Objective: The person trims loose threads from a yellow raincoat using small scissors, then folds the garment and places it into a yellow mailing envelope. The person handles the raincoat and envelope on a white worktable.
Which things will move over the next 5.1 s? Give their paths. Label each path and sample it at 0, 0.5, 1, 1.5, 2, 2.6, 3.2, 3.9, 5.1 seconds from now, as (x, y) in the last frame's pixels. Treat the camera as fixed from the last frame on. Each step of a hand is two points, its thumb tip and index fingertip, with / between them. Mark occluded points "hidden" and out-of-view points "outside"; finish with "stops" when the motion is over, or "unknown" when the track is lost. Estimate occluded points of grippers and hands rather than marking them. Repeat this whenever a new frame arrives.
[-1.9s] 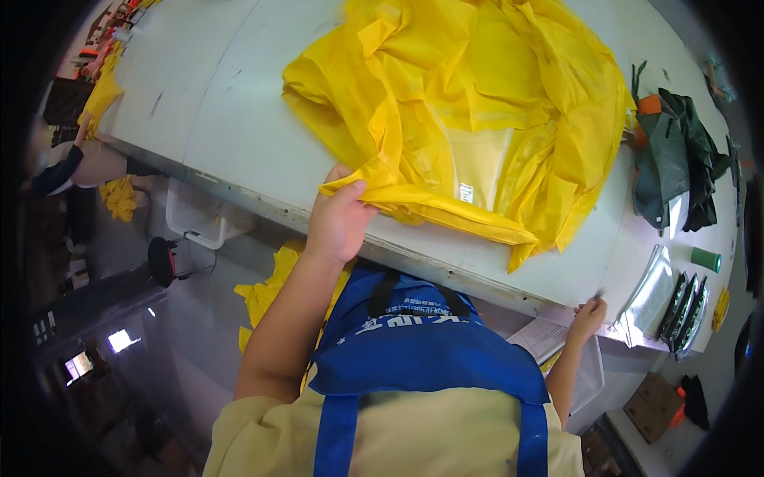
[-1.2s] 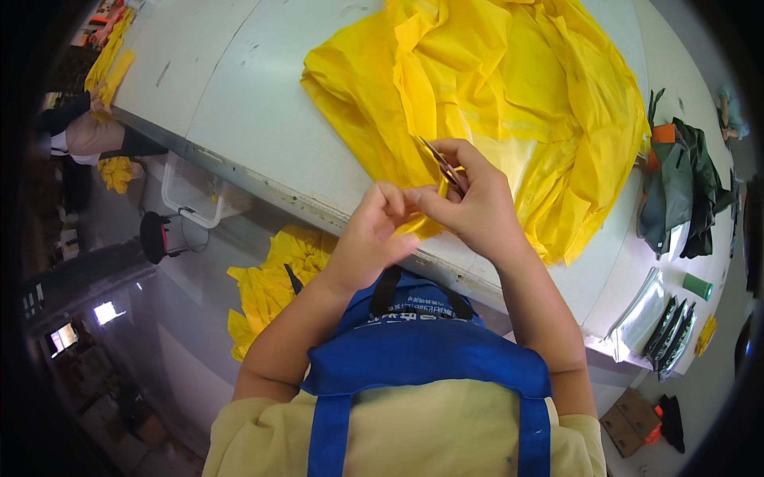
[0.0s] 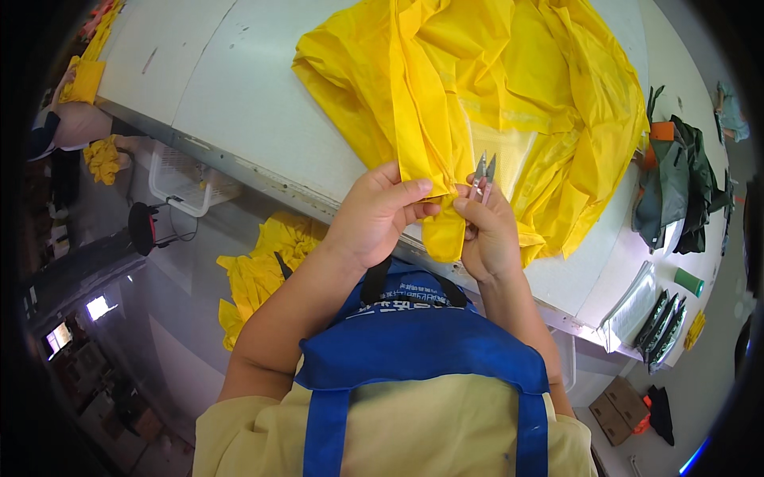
yellow raincoat: (477, 101) (477, 103) (476, 104) (474, 104) (475, 103) (479, 98) (507, 96) (526, 108) (535, 94)
small metal thread scissors: (482, 180) (495, 188) (499, 189) (472, 205) (483, 206) (499, 188) (555, 209) hidden (642, 220)
left hand: (422, 180)/(438, 167) (432, 197)/(435, 175) (438, 198)/(439, 197) (439, 197)/(440, 194) (448, 216)/(422, 178) (439, 210)/(432, 161) (419, 183)/(432, 170) (468, 228)/(464, 189) (463, 172)/(481, 162)
right hand: (458, 201)/(472, 177) (462, 205)/(485, 179) (470, 205)/(489, 181) (478, 216)/(489, 207) (471, 220)/(485, 199) (485, 202)/(501, 176) (537, 214)/(544, 185) (528, 202)/(493, 182) (563, 181)/(579, 175)

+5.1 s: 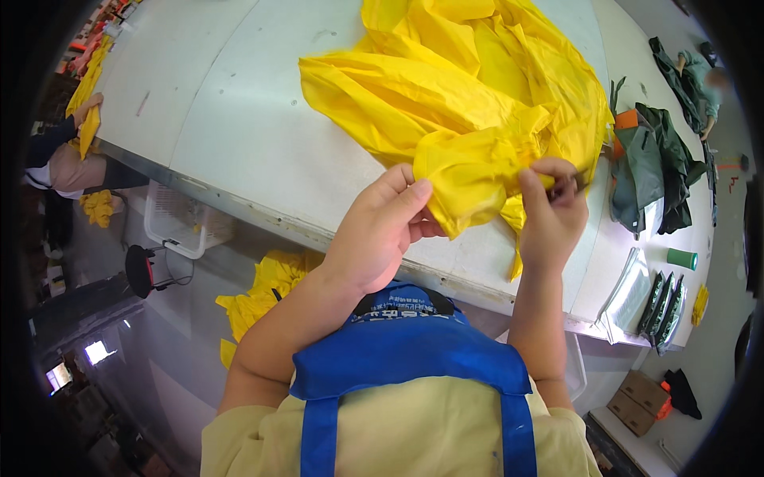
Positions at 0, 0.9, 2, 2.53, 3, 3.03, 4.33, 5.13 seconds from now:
yellow raincoat: (477, 107) (459, 92) (471, 117) (501, 149) (520, 146) (520, 145) (515, 137) (515, 131)
small metal thread scissors: (574, 181) (493, 182) (517, 283) (564, 262) (592, 229) (592, 227) (551, 251) (559, 259)
left hand: (425, 179)/(441, 171) (411, 255)/(426, 235) (453, 244)/(477, 246) (452, 226)/(454, 217) (469, 251)/(491, 246) (473, 250)/(497, 244) (502, 250)/(520, 250) (507, 246)/(520, 235)
right hand: (516, 176)/(529, 168) (441, 172)/(450, 166) (509, 276)/(517, 268) (557, 257)/(554, 258) (585, 225)/(582, 225) (585, 223)/(581, 223) (542, 258)/(560, 259) (566, 251)/(553, 259)

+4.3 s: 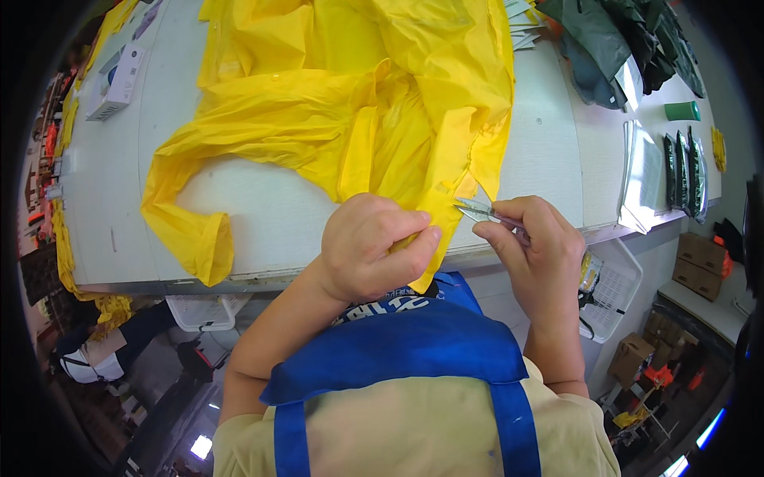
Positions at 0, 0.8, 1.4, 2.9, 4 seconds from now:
yellow raincoat: (364, 107) (360, 101) (359, 103) (311, 134) (321, 126)
small metal thread scissors: (487, 213) (526, 196) (430, 256) (464, 177) (441, 217)
left hand: (420, 242)/(435, 238) (423, 236)/(426, 223) (340, 142)/(341, 131) (233, 316)/(169, 203) (348, 336)/(406, 273)
right hand: (478, 228)/(505, 216) (531, 182)/(518, 199) (425, 266)/(410, 257) (438, 157)/(425, 147) (420, 196)/(409, 180)

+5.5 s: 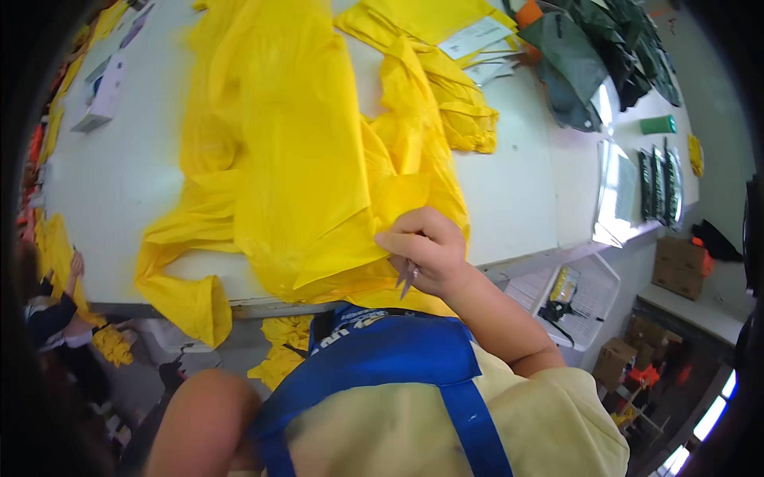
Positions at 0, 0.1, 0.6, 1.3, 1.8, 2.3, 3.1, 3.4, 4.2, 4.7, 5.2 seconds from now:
yellow raincoat: (310, 161) (304, 162) (294, 170) (278, 187) (280, 187) (278, 189) (278, 188) (279, 191) (277, 192) (274, 192) (280, 185)
small metal thread scissors: (408, 277) (400, 278) (391, 247) (376, 199) (366, 207) (397, 185) (392, 192) (378, 199) (368, 209) (409, 137) (369, 195)
left hand: (257, 391)/(228, 310) (234, 326)/(195, 203) (345, 250)/(363, 221) (334, 282)/(339, 270) (332, 283)/(343, 269) (330, 283)/(343, 269) (332, 287)/(337, 269) (334, 288)/(344, 272) (336, 285)/(347, 269) (335, 283)/(344, 270) (346, 283)/(350, 271)
right hand: (386, 247)/(374, 243) (384, 248)/(372, 244) (398, 231)/(406, 209) (380, 214)/(379, 193) (372, 220)/(372, 197) (389, 205)/(389, 177) (381, 212)/(390, 194) (383, 219)/(394, 188) (372, 228)/(386, 196) (400, 148)/(406, 134) (355, 214)/(371, 210)

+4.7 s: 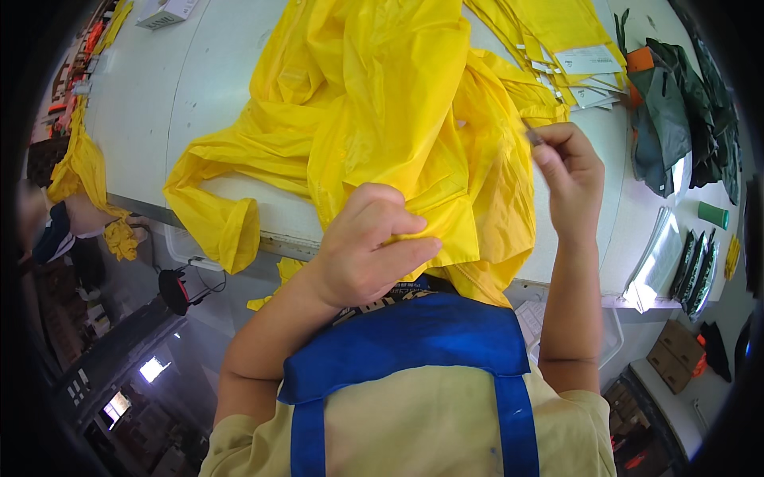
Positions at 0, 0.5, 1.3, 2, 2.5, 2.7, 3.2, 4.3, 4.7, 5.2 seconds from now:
yellow raincoat: (386, 137) (389, 132) (392, 135) (386, 139) (389, 137) (389, 138) (388, 136) (411, 119) (391, 120) (378, 116)
small metal thread scissors: (536, 141) (473, 178) (486, 203) (536, 169) (487, 195) (476, 195) (504, 190) (606, 197) (650, 203) (593, 208)
left hand: (413, 254)/(432, 246) (423, 258)/(437, 248) (418, 256)/(436, 246) (406, 255)/(426, 246) (404, 259)/(426, 249) (407, 260)/(427, 250) (407, 260)/(425, 250) (407, 200)/(401, 189) (550, 198)/(533, 105) (466, 201)/(481, 182)
right hand: (525, 148)/(533, 137) (453, 192)/(468, 194) (468, 205)/(462, 195) (530, 167)/(517, 158) (480, 213)/(490, 193) (473, 214)/(483, 192) (493, 200)/(496, 184) (727, 172)/(725, 166) (612, 216)/(606, 189) (558, 209)/(565, 192)

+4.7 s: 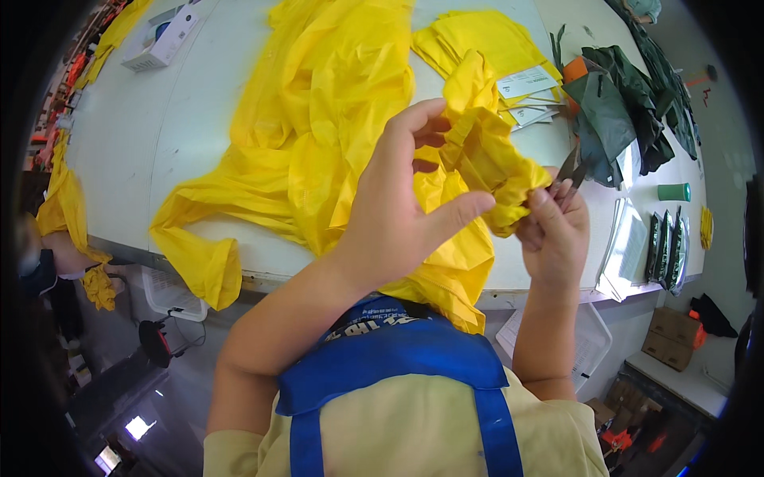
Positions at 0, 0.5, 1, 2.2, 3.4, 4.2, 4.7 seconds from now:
yellow raincoat: (352, 149) (342, 150) (333, 152) (302, 152) (303, 164) (308, 165) (305, 170)
small metal thread scissors: (568, 174) (528, 199) (498, 271) (489, 225) (408, 242) (415, 245) (469, 231)
left hand: (475, 185)/(449, 121) (414, 203)/(422, 186) (401, 202)/(404, 192) (362, 215)/(369, 230) (363, 223)/(384, 242) (371, 229)/(392, 246) (373, 237)/(398, 245)
right hand: (536, 192)/(529, 175) (498, 206)/(502, 192) (468, 278)/(469, 260) (425, 241)/(440, 186) (415, 255)/(423, 229) (415, 262)/(425, 233) (436, 255)/(458, 209)

